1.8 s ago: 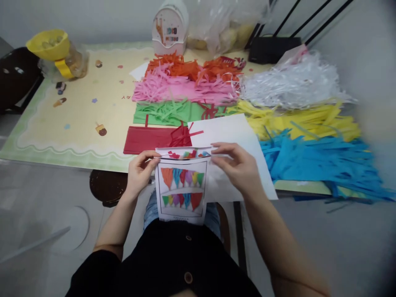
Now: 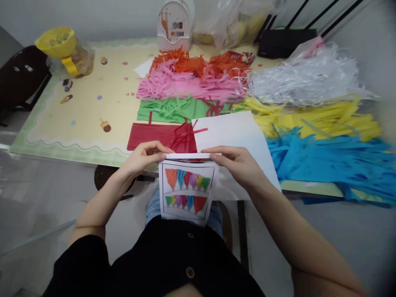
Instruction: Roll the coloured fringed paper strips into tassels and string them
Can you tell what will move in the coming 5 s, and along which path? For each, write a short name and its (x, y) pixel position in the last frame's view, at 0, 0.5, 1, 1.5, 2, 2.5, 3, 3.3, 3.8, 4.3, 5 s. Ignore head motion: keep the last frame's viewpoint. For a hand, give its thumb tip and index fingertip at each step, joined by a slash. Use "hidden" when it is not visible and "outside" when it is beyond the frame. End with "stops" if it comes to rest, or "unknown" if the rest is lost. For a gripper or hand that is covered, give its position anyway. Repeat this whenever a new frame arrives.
tassel garland package with colourful picture: (187, 189) (187, 188) (190, 186) (189, 185) (188, 186) (186, 186) (186, 182) (189, 185) (175, 178) (180, 181) (178, 182)
glossy white sticker sheet: (235, 152) (235, 152) (235, 152) (235, 152) (235, 152) (235, 152) (235, 152) (235, 152) (233, 155) (230, 151) (226, 152)
left hand: (168, 157)/(167, 156) (176, 158)/(177, 159) (209, 155)/(215, 157) (215, 155)/(212, 159) (211, 155)/(213, 157) (210, 154)/(206, 157) (195, 156)/(197, 152) (187, 161)/(191, 156) (190, 160)/(197, 162) (203, 167)/(207, 169) (202, 168)/(206, 169)
right hand: (206, 156)/(201, 154) (205, 157)/(198, 154) (203, 165)/(211, 123) (200, 166)/(206, 123) (199, 166)/(207, 123) (197, 167)/(202, 126) (201, 160)/(194, 148) (200, 162)/(198, 159) (232, 134)/(228, 124) (216, 145)/(206, 138) (219, 130)/(212, 121)

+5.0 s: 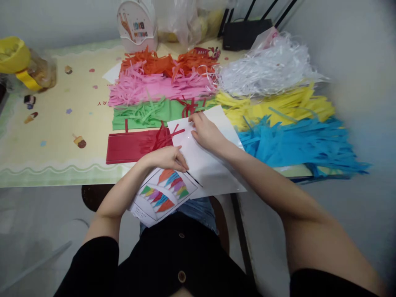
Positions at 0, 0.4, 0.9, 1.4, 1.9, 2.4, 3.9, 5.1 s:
tassel garland package with colourful picture: (163, 191) (163, 191) (162, 192) (162, 192) (162, 192) (162, 191) (160, 195) (157, 200)
left hand: (184, 172)/(188, 173) (184, 173)/(188, 173) (184, 172)/(187, 173) (184, 172)/(187, 173) (184, 173)/(187, 173) (184, 173)/(187, 173) (179, 172)/(182, 172) (153, 172)/(149, 162)
right hand: (195, 131)/(187, 123) (195, 131)/(188, 124) (194, 131)/(187, 125) (194, 131)/(187, 126) (194, 131)/(184, 122) (194, 131)/(185, 124) (196, 121)/(199, 108) (153, 165)/(144, 147)

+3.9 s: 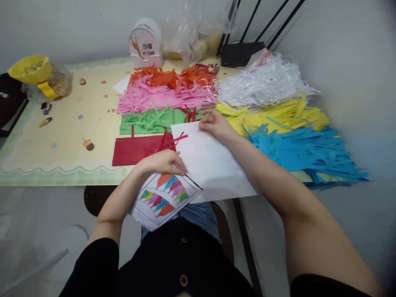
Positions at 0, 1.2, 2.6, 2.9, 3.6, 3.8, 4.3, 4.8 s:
tassel garland package with colourful picture: (163, 196) (161, 199) (213, 166) outside hidden hidden hidden hidden
left hand: (182, 174)/(185, 174) (157, 172)/(154, 163) (168, 159)/(158, 133) (182, 152)/(175, 136) (145, 156)/(142, 147) (158, 155)/(159, 144) (166, 153)/(167, 144) (163, 136)/(165, 133)
right hand: (198, 127)/(201, 116) (158, 165)/(151, 147) (246, 200)/(254, 179) (346, 267)/(349, 276) (331, 213)/(323, 207) (262, 174)/(261, 158) (216, 108)/(217, 101) (248, 63)/(246, 63)

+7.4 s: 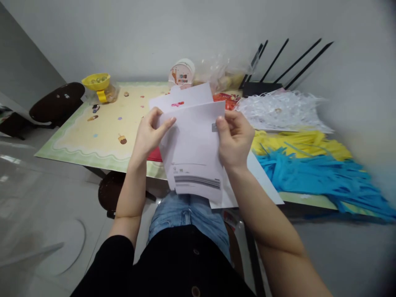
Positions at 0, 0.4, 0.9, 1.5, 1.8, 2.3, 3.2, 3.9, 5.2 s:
white cardboard envelope with hang slot: (193, 146) (188, 167) (195, 159) (184, 151) (186, 137) (191, 131) (204, 149) (203, 148) (200, 182)
left hand: (174, 116)/(159, 125) (171, 122)/(160, 131) (174, 136)/(176, 144) (159, 121)/(156, 137) (164, 133)/(162, 145) (170, 138)/(169, 148) (188, 123)/(173, 123) (181, 126)/(170, 130) (193, 147)/(192, 145)
right hand: (218, 118)/(212, 114) (198, 147)/(192, 146) (219, 130)/(210, 137) (201, 132)/(201, 143) (199, 134)/(202, 146) (204, 137)/(205, 150) (230, 123)/(240, 122) (232, 128)/(240, 127) (211, 145)/(205, 142)

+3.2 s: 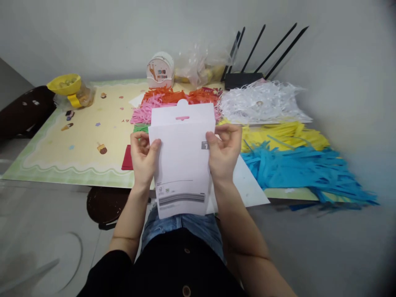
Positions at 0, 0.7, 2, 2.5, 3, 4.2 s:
white cardboard envelope with hang slot: (182, 163) (181, 162) (180, 202) (179, 202) (178, 202) (183, 192)
left hand: (160, 138)/(147, 137) (154, 141)/(145, 144) (171, 162)/(171, 159) (167, 167)/(170, 166) (170, 162)/(171, 160) (176, 156)/(168, 154)
right hand: (206, 133)/(218, 129) (210, 139)/(218, 135) (189, 158)/(184, 155) (186, 159)/(177, 154) (173, 155)/(169, 156) (308, 187)/(305, 192)

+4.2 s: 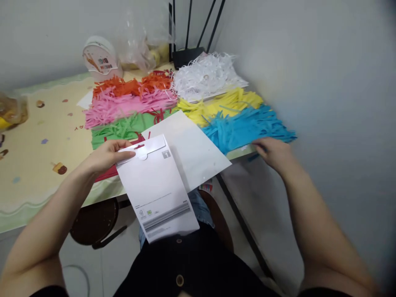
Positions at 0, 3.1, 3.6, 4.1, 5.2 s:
white cardboard envelope with hang slot: (157, 188) (118, 184) (124, 181) (151, 165) (142, 203)
right hand: (253, 144)/(253, 148) (126, 159)/(128, 155) (126, 152)/(131, 152) (142, 137)/(149, 137) (147, 173)/(153, 171)

